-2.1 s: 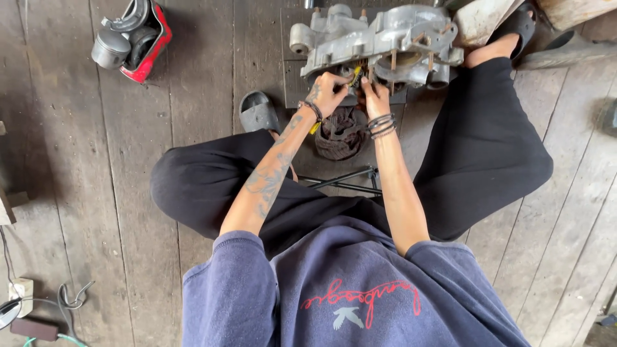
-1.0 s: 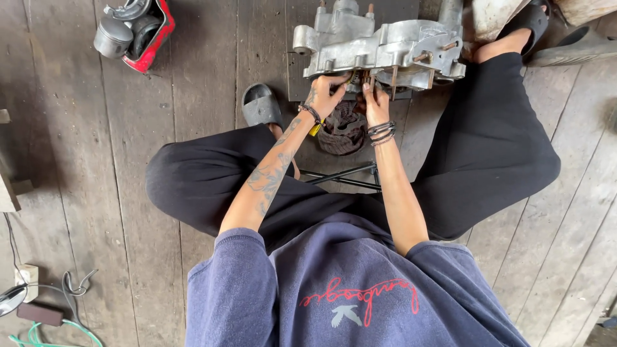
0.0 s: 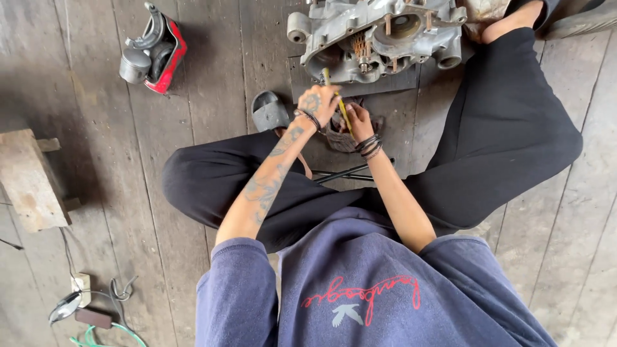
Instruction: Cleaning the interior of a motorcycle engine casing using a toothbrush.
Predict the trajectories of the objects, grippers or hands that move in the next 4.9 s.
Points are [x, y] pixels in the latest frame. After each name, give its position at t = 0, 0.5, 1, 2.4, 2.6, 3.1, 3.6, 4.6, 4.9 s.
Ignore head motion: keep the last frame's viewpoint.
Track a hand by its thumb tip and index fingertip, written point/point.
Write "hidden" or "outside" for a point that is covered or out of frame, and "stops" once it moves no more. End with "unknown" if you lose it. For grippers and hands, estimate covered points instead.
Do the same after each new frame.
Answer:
yellow toothbrush: [338, 101] [353, 92] [342, 92] [345, 88] [345, 85] [339, 82] [335, 87] [332, 112] [341, 106]
silver engine casing half with studs: [376, 35] [386, 37] [387, 39] [385, 35] [389, 31] [383, 33] stops
left hand: [334, 98]/[337, 87] [323, 69]/[338, 26] [333, 63]/[342, 32] [318, 61]/[342, 32] [307, 68]/[343, 28] [303, 59]/[336, 19] [295, 39]/[299, 9] [301, 49]/[294, 10] [307, 57]/[294, 24]
right hand: [348, 107]/[342, 110] [360, 101]/[361, 98] [345, 100]/[345, 90] [351, 98]/[348, 89] [350, 94]/[350, 84] [343, 87]/[342, 76] [337, 81]/[337, 74] [338, 112]/[334, 110] [348, 114]/[344, 104]

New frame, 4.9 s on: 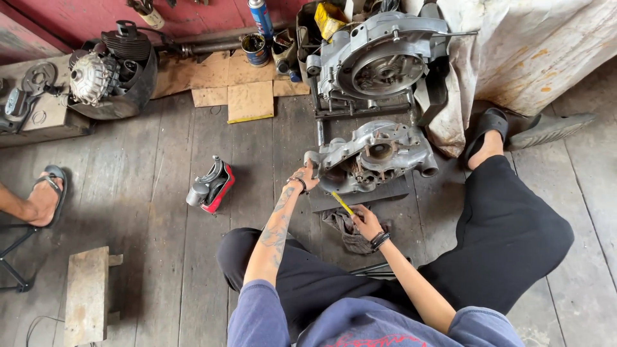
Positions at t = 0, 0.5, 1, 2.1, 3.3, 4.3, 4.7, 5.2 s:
yellow toothbrush: [347, 208] [355, 201] [362, 204] [341, 179] [302, 172] [305, 167] [303, 175] [312, 179]
silver engine casing half with studs: [370, 157] [371, 161] [370, 170] [357, 157] [347, 142] [339, 145] stops
left hand: [318, 178]/[309, 160] [332, 194]/[323, 168] [332, 204]/[322, 171] [335, 174]/[336, 172] [309, 162]/[307, 159] [316, 161]/[314, 160] [314, 166]/[312, 166] [318, 169]/[317, 167]
right hand: [353, 214]/[349, 207] [356, 207]/[356, 198] [363, 212]/[365, 201] [355, 186]/[342, 171] [368, 119]/[371, 111] [357, 142]/[363, 127] stops

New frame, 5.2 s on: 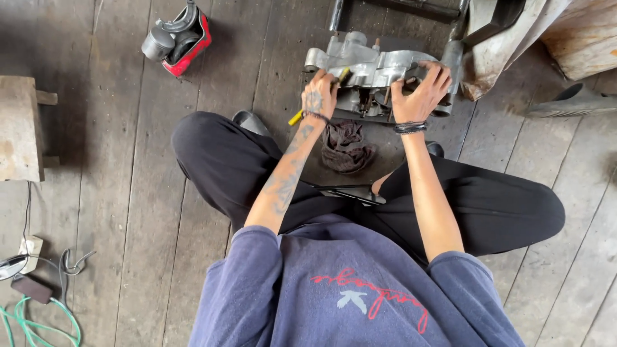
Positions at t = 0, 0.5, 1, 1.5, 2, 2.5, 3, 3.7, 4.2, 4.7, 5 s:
yellow toothbrush: [320, 96] [318, 99] [315, 97] [315, 101] [311, 98] [325, 93] [332, 88] [341, 88] [351, 85] [342, 87] [337, 87]
silver engine casing half with studs: [380, 75] [382, 81] [381, 85] [381, 87] [383, 88] [386, 88] [392, 91] stops
left hand: [332, 86]/[332, 83] [331, 89]/[330, 88] [330, 89]/[330, 88] [332, 93]/[332, 92] [327, 90]/[327, 88] [341, 83]/[340, 79] [350, 82]/[348, 80] [363, 86]/[359, 85] [376, 84]/[371, 79] [366, 86]/[363, 81] [359, 81]/[356, 78]
right hand: [401, 80]/[419, 63] [402, 83]/[420, 68] [402, 84]/[415, 71] [400, 85]/[414, 72] [402, 86]/[417, 73] [402, 89]/[417, 75] [405, 91]/[422, 78] [407, 91]/[422, 79] [405, 90]/[423, 80] [415, 83]/[423, 75] [411, 83]/[426, 70]

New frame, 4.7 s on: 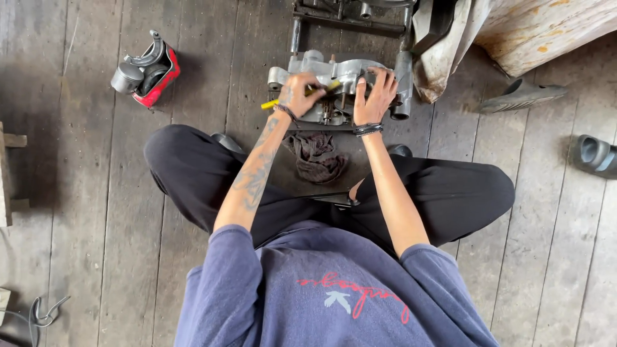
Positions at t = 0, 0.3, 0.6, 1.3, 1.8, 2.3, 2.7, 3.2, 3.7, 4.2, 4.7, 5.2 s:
yellow toothbrush: [302, 94] [297, 95] [294, 98] [309, 115] [304, 129] [303, 125] [304, 127] [296, 129] [313, 101] [300, 95] [298, 95] [310, 101]
silver engine casing half with studs: [339, 85] [341, 88] [344, 97] [339, 98] [340, 88] [336, 94] [336, 97] [338, 94] [342, 95] stops
left hand: [323, 91]/[319, 87] [316, 87]/[313, 85] [314, 89]/[311, 88] [317, 94]/[314, 93] [319, 79]/[315, 91] [312, 87]/[312, 86] [319, 89]/[318, 87] [312, 97]/[312, 94] [320, 105]/[318, 103] [318, 91]/[316, 87] [319, 93]/[314, 88] [327, 97]/[326, 93]
right hand: [360, 77]/[367, 70] [357, 78]/[369, 66] [357, 86]/[372, 73] [352, 86]/[364, 76] [355, 80]/[365, 72] [351, 82]/[360, 74] [355, 86]/[361, 76] [355, 83]/[361, 78] [356, 83]/[366, 82] [360, 84]/[366, 79] [359, 83]/[369, 82] [363, 87]/[369, 80]

